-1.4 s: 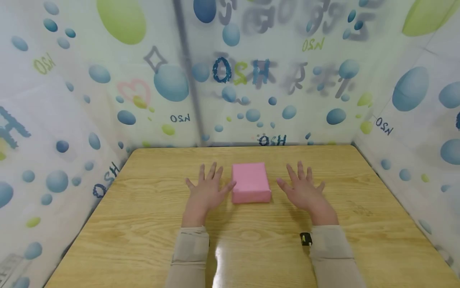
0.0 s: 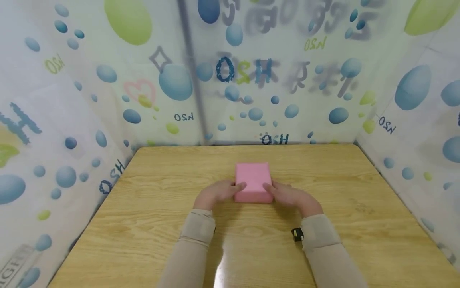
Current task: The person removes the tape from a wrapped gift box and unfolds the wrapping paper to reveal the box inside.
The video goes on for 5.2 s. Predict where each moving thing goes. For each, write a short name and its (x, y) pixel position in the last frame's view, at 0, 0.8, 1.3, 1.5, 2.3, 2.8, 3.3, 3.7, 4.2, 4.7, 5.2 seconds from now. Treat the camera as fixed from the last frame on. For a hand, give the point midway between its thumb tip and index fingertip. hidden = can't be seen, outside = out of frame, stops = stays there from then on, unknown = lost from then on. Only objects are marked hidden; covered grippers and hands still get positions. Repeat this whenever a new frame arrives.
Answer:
pink wrapped gift box: (254, 182) (254, 183) (255, 192) (256, 195) (261, 190) (262, 188) (252, 189) stops
left hand: (237, 184) (240, 178) (241, 185) (241, 188) (247, 183) (251, 171) (239, 172) (235, 175) (232, 176) (235, 178) (236, 178)
right hand: (262, 180) (264, 178) (263, 186) (264, 189) (270, 173) (267, 171) (250, 179) (253, 184) stops

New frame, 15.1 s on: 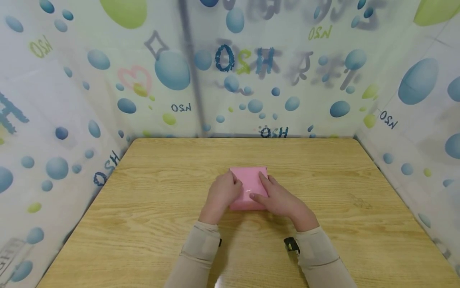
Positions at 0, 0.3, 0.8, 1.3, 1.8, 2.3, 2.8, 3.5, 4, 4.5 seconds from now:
left hand: (232, 185) (230, 185) (229, 184) (227, 185) (224, 185) (220, 186) (218, 188) (202, 191) (199, 198) (220, 189)

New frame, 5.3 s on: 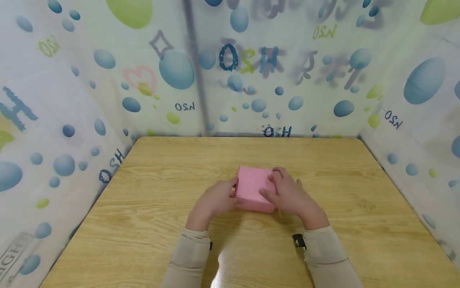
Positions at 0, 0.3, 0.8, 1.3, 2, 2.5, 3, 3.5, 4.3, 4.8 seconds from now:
left hand: (237, 188) (230, 181) (237, 180) (240, 180) (242, 185) (240, 186) (235, 184) (229, 186) (224, 186) (219, 193)

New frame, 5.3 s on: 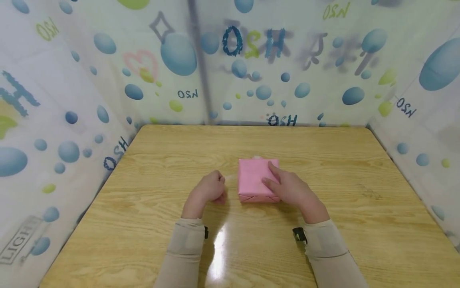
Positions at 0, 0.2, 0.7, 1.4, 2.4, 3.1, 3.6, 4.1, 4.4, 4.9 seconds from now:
left hand: (220, 182) (219, 184) (228, 198) (240, 204) (233, 170) (237, 168) (239, 174) (240, 177) stops

